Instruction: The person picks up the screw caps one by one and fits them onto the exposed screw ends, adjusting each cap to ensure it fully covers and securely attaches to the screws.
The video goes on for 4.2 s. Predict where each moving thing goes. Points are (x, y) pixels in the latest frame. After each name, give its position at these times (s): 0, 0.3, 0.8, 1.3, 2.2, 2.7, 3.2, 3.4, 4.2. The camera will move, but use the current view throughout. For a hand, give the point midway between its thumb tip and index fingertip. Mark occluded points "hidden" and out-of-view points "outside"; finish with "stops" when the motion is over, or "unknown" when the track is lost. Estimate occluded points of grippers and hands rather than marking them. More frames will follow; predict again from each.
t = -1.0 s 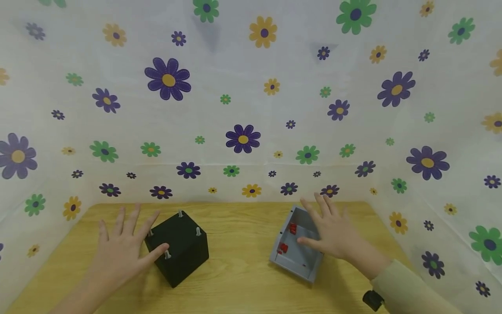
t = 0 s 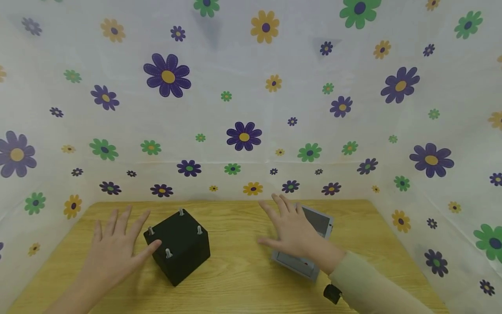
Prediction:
black box with four screws: (178, 246) (178, 246) (178, 246) (178, 246) (178, 246) (179, 246) (180, 245) (182, 245) (190, 242)
left hand: (155, 221) (154, 223) (154, 228) (153, 232) (153, 233) (154, 231) (156, 229) (157, 228) (166, 224)
right hand: (250, 215) (238, 218) (221, 223) (211, 223) (199, 224) (196, 226) (196, 226) (197, 226) (205, 225)

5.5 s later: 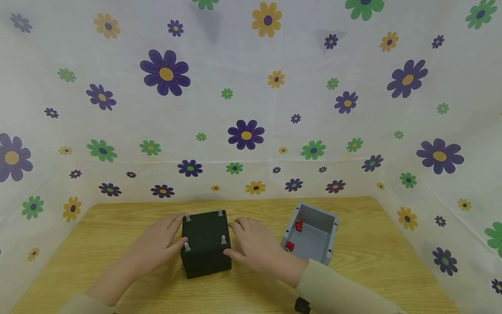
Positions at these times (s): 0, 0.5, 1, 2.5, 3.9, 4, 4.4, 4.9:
left hand: (184, 220) (188, 220) (189, 221) (200, 214) (238, 222) (240, 222) (249, 224) (258, 227)
right hand: (221, 232) (224, 235) (226, 236) (252, 240) (292, 237) (295, 236) (304, 232) (316, 228)

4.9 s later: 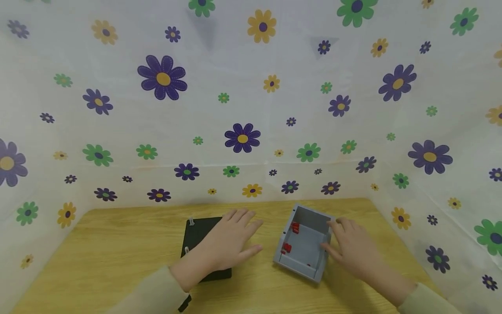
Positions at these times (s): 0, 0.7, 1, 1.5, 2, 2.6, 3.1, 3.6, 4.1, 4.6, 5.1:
gray plastic bin: (304, 243) (304, 243) (304, 243) (304, 243) (305, 243) (304, 243) (301, 245) (296, 246) (292, 246) (289, 245) (286, 246)
left hand: (255, 229) (267, 232) (271, 233) (276, 236) (279, 236) (278, 238) (276, 239) (272, 237) (267, 239) (263, 240) (259, 240)
right hand: (313, 229) (321, 229) (322, 231) (320, 232) (318, 232) (316, 232) (311, 232) (305, 232) (302, 229) (299, 229) (295, 227)

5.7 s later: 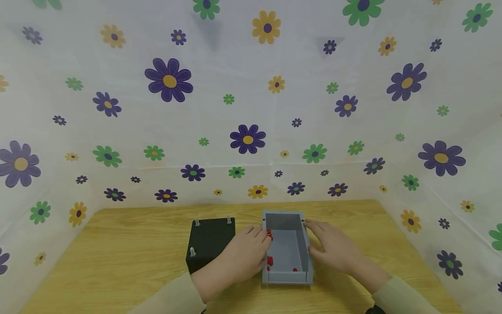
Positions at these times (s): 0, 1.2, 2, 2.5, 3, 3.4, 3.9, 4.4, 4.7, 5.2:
left hand: (259, 244) (257, 245) (256, 243) (249, 242) (235, 235) (228, 229) (213, 219) (201, 216) (196, 216) (193, 220)

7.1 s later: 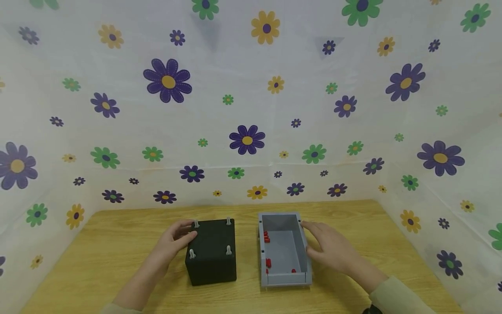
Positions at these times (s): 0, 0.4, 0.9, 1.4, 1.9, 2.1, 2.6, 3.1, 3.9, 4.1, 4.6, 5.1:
right hand: (293, 229) (293, 230) (292, 228) (285, 230) (279, 235) (275, 237) (270, 241) (266, 244) (263, 245) stops

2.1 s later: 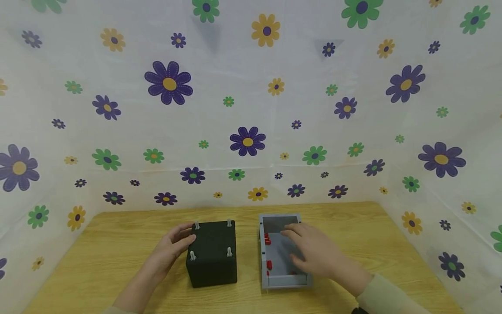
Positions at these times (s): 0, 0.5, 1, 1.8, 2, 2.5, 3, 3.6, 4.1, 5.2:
right hand: (276, 239) (271, 243) (267, 246) (264, 247) (264, 247) (263, 250) (261, 248) (260, 251) stops

